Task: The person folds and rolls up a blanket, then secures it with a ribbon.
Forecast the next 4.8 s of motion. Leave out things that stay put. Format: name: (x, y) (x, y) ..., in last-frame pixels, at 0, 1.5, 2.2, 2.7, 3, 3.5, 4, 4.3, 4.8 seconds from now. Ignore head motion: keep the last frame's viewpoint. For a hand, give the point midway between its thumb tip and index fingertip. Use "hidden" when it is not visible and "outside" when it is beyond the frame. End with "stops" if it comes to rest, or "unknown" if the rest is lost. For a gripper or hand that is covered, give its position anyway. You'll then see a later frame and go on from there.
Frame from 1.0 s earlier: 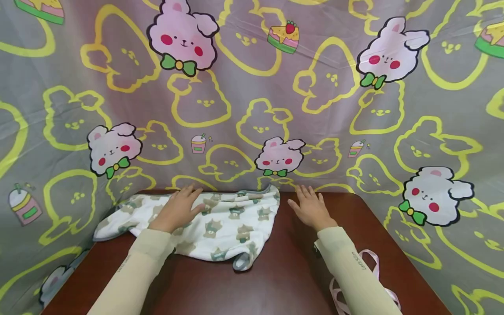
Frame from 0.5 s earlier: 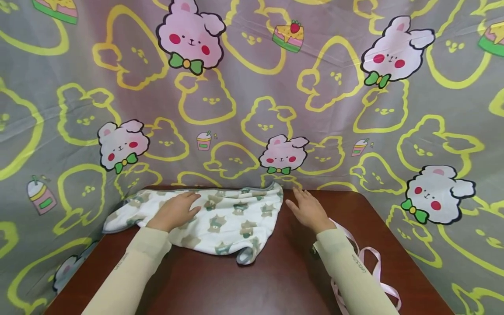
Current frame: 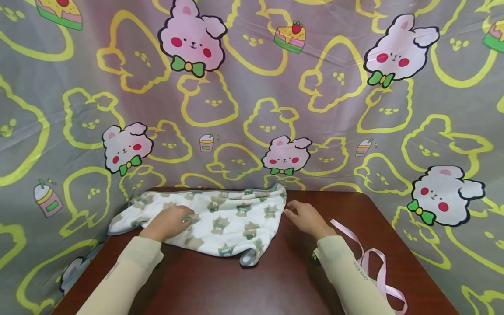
white bear-print blanket: (211, 220) (212, 218) (212, 209) (211, 208) (213, 206) (214, 210) (215, 212) (214, 213) (214, 219)
left hand: (193, 219) (166, 238) (169, 216) (173, 223) (157, 219) (130, 232) (106, 236) (94, 226) (78, 218)
right hand: (286, 210) (266, 256) (273, 223) (271, 222) (280, 223) (300, 225) (314, 227) (322, 222) (332, 219)

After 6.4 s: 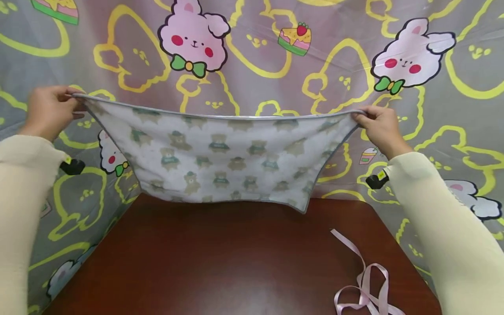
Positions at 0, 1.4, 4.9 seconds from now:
white bear-print blanket: (220, 161) (219, 253) (217, 244)
left hand: (78, 96) (63, 205) unknown
right hand: (352, 113) (355, 247) (305, 215)

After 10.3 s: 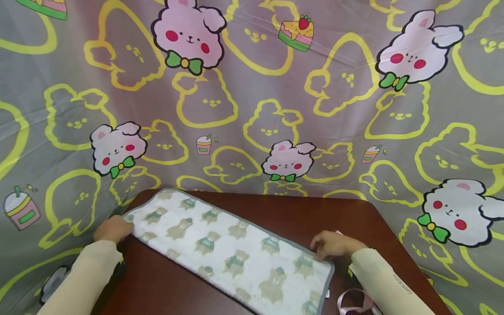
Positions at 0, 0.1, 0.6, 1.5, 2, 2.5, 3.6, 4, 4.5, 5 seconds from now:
left hand: (124, 231) (132, 229) (193, 243) (277, 305) outside outside outside outside outside (311, 314)
right hand: (312, 256) (307, 252) (297, 250) (307, 254) (313, 255) (315, 257) (312, 250) (313, 246) (321, 246) (321, 247)

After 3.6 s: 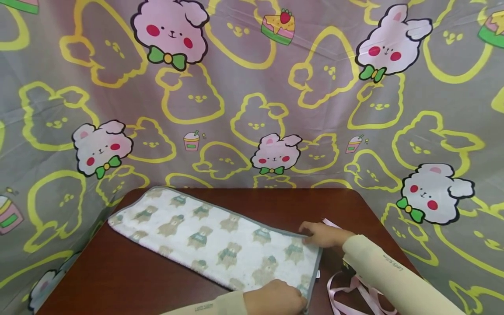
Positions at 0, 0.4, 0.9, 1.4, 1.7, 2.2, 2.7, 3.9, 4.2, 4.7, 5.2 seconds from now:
white bear-print blanket: (216, 242) (215, 242) (216, 242) (215, 240) (216, 241) (223, 239) (235, 242) (246, 244) (247, 242) (248, 241) (268, 245)
left hand: outside (298, 314) (299, 308) (300, 296) (303, 283) (302, 269) (312, 263) (315, 243) (313, 248) (334, 252) (341, 245)
right hand: (300, 239) (301, 235) (309, 235) (309, 235) (306, 227) (312, 213) (321, 202) (335, 190) (332, 184) (338, 182) (340, 177)

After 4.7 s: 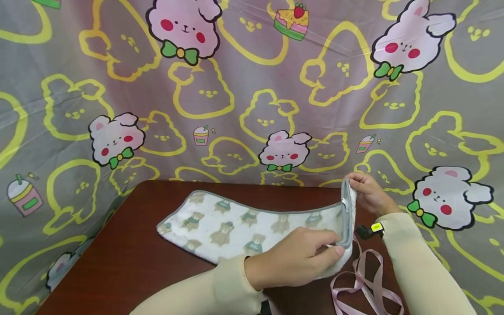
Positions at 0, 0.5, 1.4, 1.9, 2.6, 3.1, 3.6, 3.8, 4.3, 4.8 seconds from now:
white bear-print blanket: (254, 237) (273, 242) (265, 243) (262, 237) (254, 233) (241, 232) (233, 236) (231, 236) (230, 242) (233, 242)
left hand: (340, 253) (347, 247) (256, 204) (240, 212) (212, 203) (194, 205) (183, 217) (180, 218) (178, 223) (175, 231)
right hand: (347, 182) (349, 177) (296, 160) (277, 162) (253, 164) (237, 168) (227, 177) (224, 177) (226, 191) (237, 202)

